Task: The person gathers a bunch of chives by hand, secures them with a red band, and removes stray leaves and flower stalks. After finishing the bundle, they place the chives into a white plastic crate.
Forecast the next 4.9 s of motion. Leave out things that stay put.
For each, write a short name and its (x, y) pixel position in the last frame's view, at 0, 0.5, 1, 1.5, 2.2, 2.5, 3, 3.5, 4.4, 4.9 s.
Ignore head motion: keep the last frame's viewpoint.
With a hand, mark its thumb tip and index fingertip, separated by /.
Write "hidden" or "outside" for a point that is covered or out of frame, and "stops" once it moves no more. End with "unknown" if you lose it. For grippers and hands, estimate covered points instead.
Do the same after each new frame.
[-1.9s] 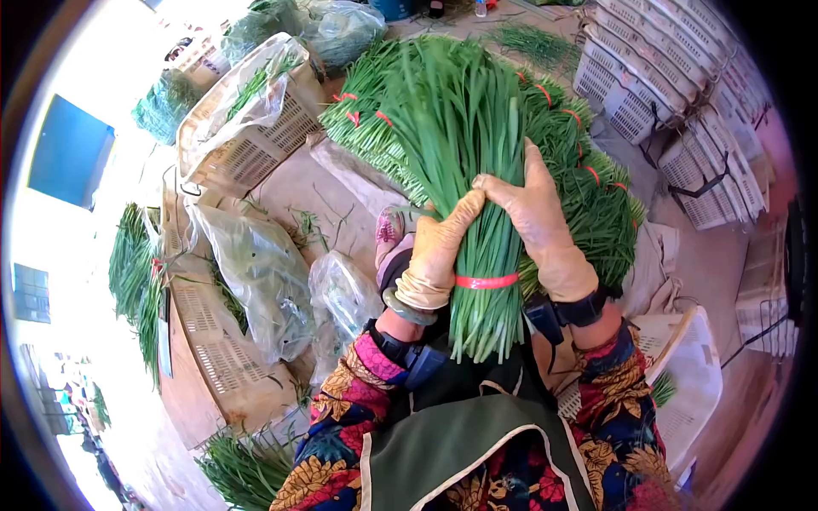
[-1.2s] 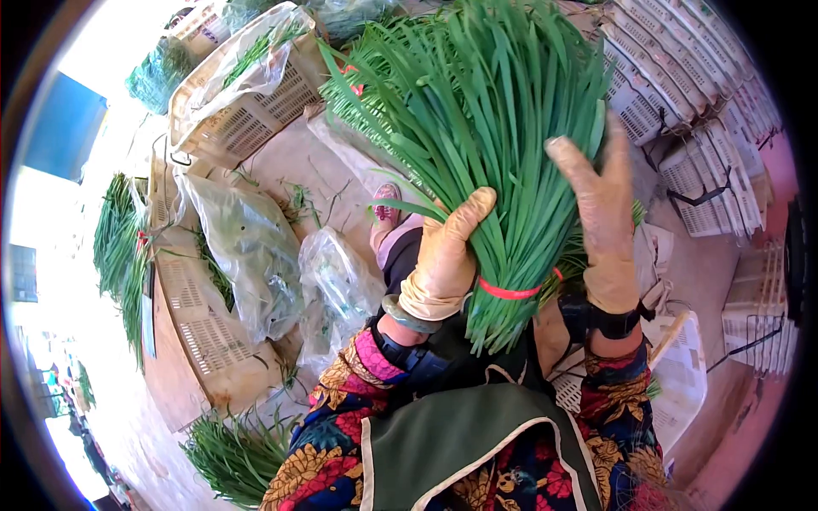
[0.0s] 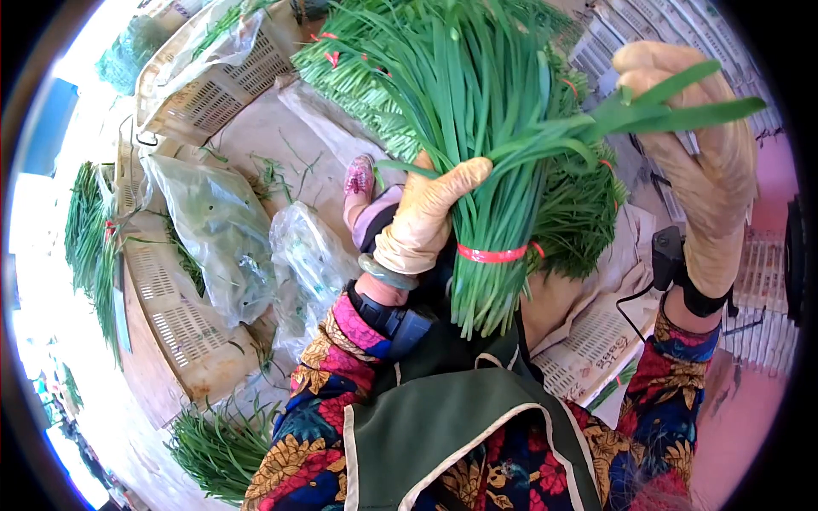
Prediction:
chive bundle with red band: (486, 147) (494, 146) (502, 138) (508, 146) (515, 163) (517, 181) (519, 182) (503, 159) (506, 153) (523, 172)
thin chive flower stalks: hidden hidden hidden hidden (563, 146) (543, 162) (579, 220) (537, 321) (565, 267) (589, 259)
left hand: (485, 165)/(478, 127) (503, 158)/(480, 125) (502, 157)/(481, 128) (507, 156)/(487, 125) (490, 151)/(483, 125) (470, 185)/(508, 139) (508, 207)/(501, 156) (490, 196)/(483, 165) (512, 184)/(493, 146) (527, 194)/(512, 153)
right hand: (640, 103)/(632, 69) (643, 81)/(644, 46) (551, 115)/(552, 93) (549, 132)/(554, 134) (549, 155)/(554, 153) (541, 167)/(524, 158) (607, 215)/(584, 196) (515, 314)/(524, 302) (538, 237)/(541, 224) (563, 250)/(573, 233)

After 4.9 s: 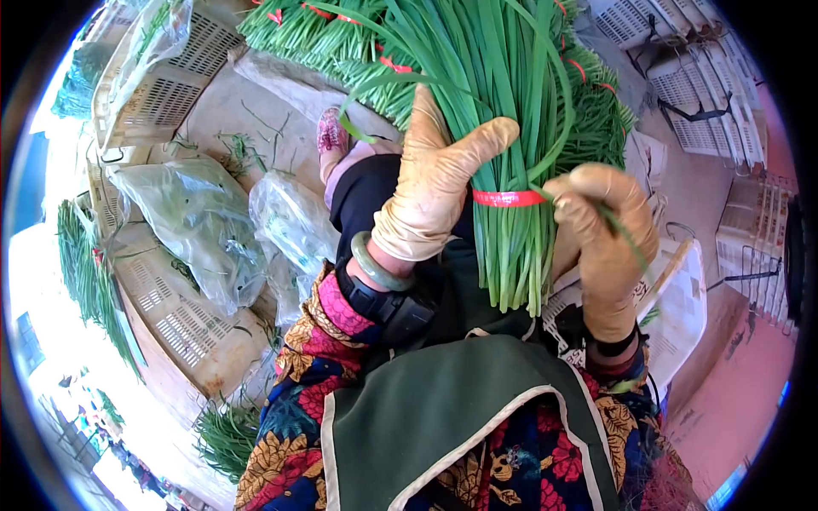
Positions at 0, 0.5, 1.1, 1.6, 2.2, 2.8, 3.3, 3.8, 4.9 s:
chive bundle with red band: (496, 96) (524, 108) (526, 113) (508, 91) (405, 33) (401, 61) (425, 105) (428, 128) (437, 94)
thin chive flower stalks: (601, 211) (630, 150) (453, 273) (496, 214) (553, 127) outside outside (502, 82) (458, 337)
left hand: (504, 125)/(479, 74) (524, 166)/(494, 73) (523, 162)/(499, 100) (509, 125)/(485, 86) (412, 114)/(364, 43) (433, 180)/(351, 65) (416, 142)/(366, 79) (438, 140)/(398, 91) (475, 166)/(371, 72)
right hand: (564, 198)/(576, 175) (565, 147)/(562, 122) (486, 293)/(455, 278) (697, 176)/(679, 150) (547, 129)/(529, 62) outside (675, 65)/(601, 13) (487, 115)/(463, 99) (468, 300)/(446, 291)

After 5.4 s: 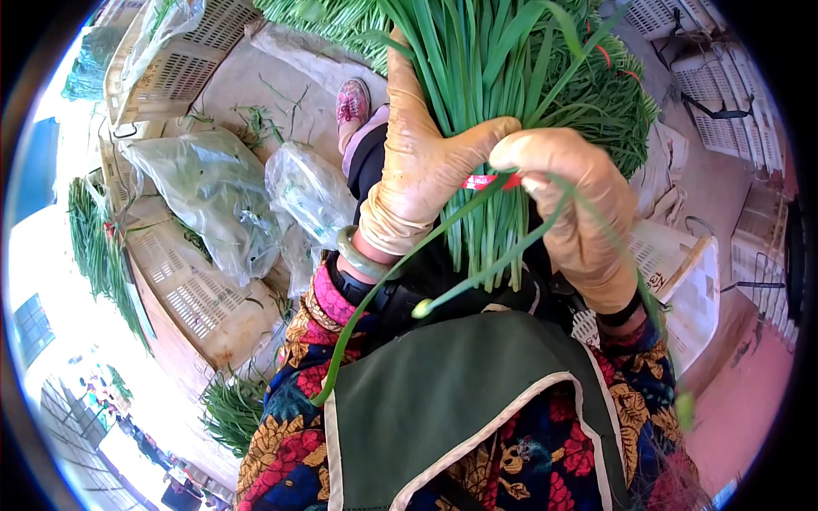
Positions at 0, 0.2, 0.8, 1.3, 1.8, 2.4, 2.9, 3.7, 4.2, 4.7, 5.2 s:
chive bundle with red band: (479, 89) (474, 91) (485, 85) (478, 59) (493, 54) (503, 90) (526, 92) (545, 106) (543, 91) (535, 111) (539, 151)
thin chive flower stalks: (543, 224) (479, 293) (563, 104) (694, 40) outside outside (603, 30) (620, 104) (602, 211) (612, 121) (541, 100)
left hand: (515, 127)/(434, 35) (512, 134)/(426, 38) (514, 126)/(429, 32) (506, 119)/(425, 35) (533, 131)/(439, 26) (512, 124)/(464, 40) (529, 114)/(477, 53) (554, 152)/(510, 73) (531, 137)/(494, 65) (538, 147)/(499, 70) (564, 193)/(535, 97)
right hand: (519, 186)/(513, 159) (471, 248)/(453, 228) (497, 160)/(488, 143) (668, 57)/(640, 44) outside outside (587, 24)/(568, 18) (601, 120)/(585, 120) (579, 193)/(574, 172) (601, 124)/(577, 124) (537, 133)/(508, 102)

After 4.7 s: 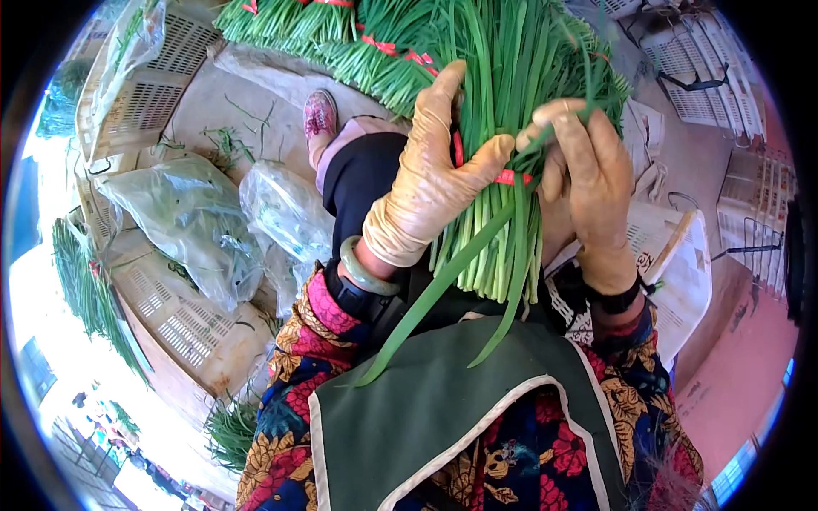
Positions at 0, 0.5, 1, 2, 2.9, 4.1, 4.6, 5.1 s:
chive bundle with red band: (498, 109) (506, 150) (474, 107) (563, 27) (507, 71) (169, 263) (160, 254) (129, 129)
thin chive flower stalks: (582, 112) (498, 102) (604, 138) (771, 154) (611, 346) (82, 89) hidden hidden
left hand: (505, 147)/(457, 69) (537, 191)/(498, 94) (509, 166)/(430, 70) (527, 155)/(513, 65) (378, 175)/(399, 102) (169, 300)/(175, 267) (164, 294)/(165, 267) (138, 174)/(137, 141)
right hand: (569, 117)/(544, 119) (497, 139)/(462, 108) (608, 96)/(591, 104) (698, 197)/(709, 115) (595, 270)/(637, 210) (64, 100)/(73, 100) (206, 137)/(211, 141) (151, 214)/(171, 49)

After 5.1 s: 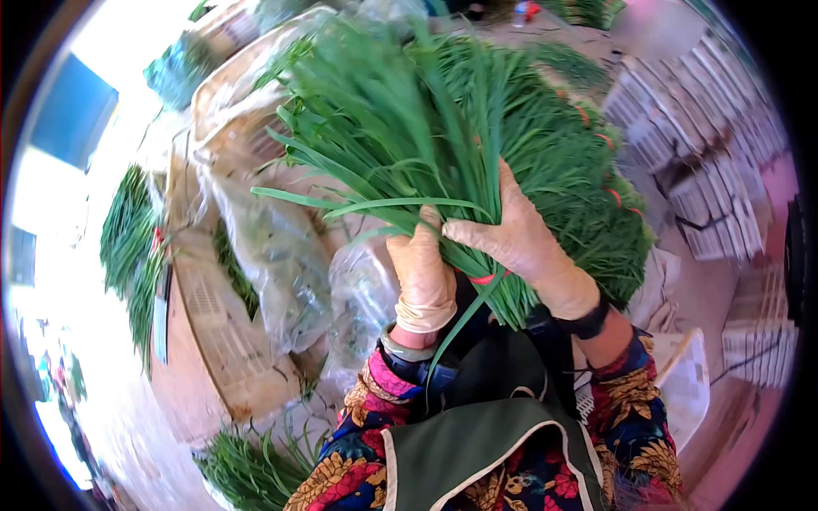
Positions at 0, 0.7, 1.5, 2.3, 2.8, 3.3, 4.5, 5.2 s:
chive bundle with red band: (435, 172) (598, 201) (574, 208) (560, 195) (546, 188) (492, 196) (512, 216) (545, 195)
left hand: (428, 203)/(417, 180) (572, 227)/(555, 192) (531, 213)/(520, 187) (530, 243)/(525, 223) (529, 248)/(516, 216) (483, 226)/(481, 201) (469, 209)/(478, 198) (543, 225)/(537, 199)
right hand: (452, 233)/(478, 151) (609, 233)/(612, 204) (628, 200)/(629, 181) (640, 265)/(625, 177) (569, 199)/(575, 166) (500, 215)/(526, 154) (572, 300)/(569, 242) (545, 303)/(552, 242)

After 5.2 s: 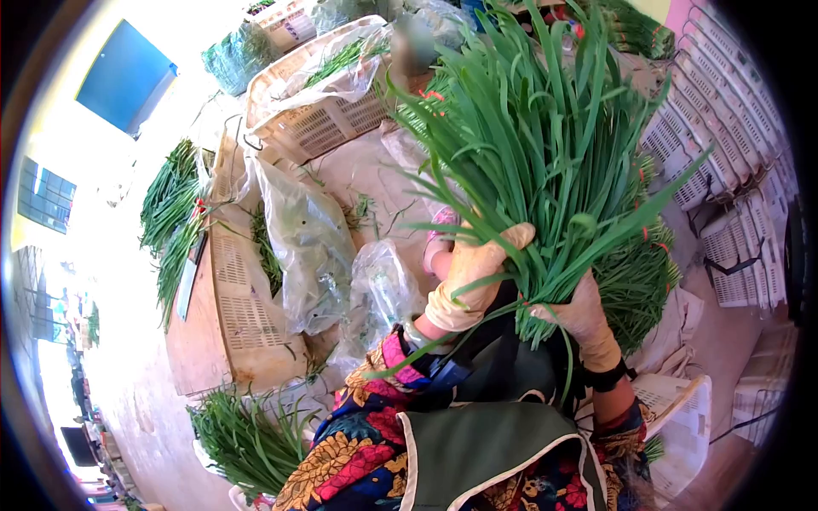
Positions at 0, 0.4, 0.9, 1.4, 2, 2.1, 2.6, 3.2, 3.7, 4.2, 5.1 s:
chive bundle with red band: (537, 204) (594, 214) (615, 244) (697, 439) (612, 492) (621, 498) (650, 507) (603, 489) (627, 470) (627, 470) hidden
left hand: (522, 228)/(522, 205) (556, 268)/(559, 245) (556, 285)/(555, 244) (486, 201)/(491, 202) (569, 222)/(562, 221) (571, 225)/(562, 224) (584, 242)/(579, 239) (581, 242)/(574, 237) (580, 258)/(574, 256) (590, 263)/(587, 260) (567, 241)/(567, 235)
right hand: (530, 312)/(550, 255) (540, 313)/(560, 285) (546, 341)/(559, 303) (707, 417)/(732, 398) (572, 495)/(590, 498) (580, 498)/(597, 498) outside (559, 495)/(576, 499) (599, 466)/(606, 480) (687, 425)/(693, 421) (536, 215)/(554, 241)

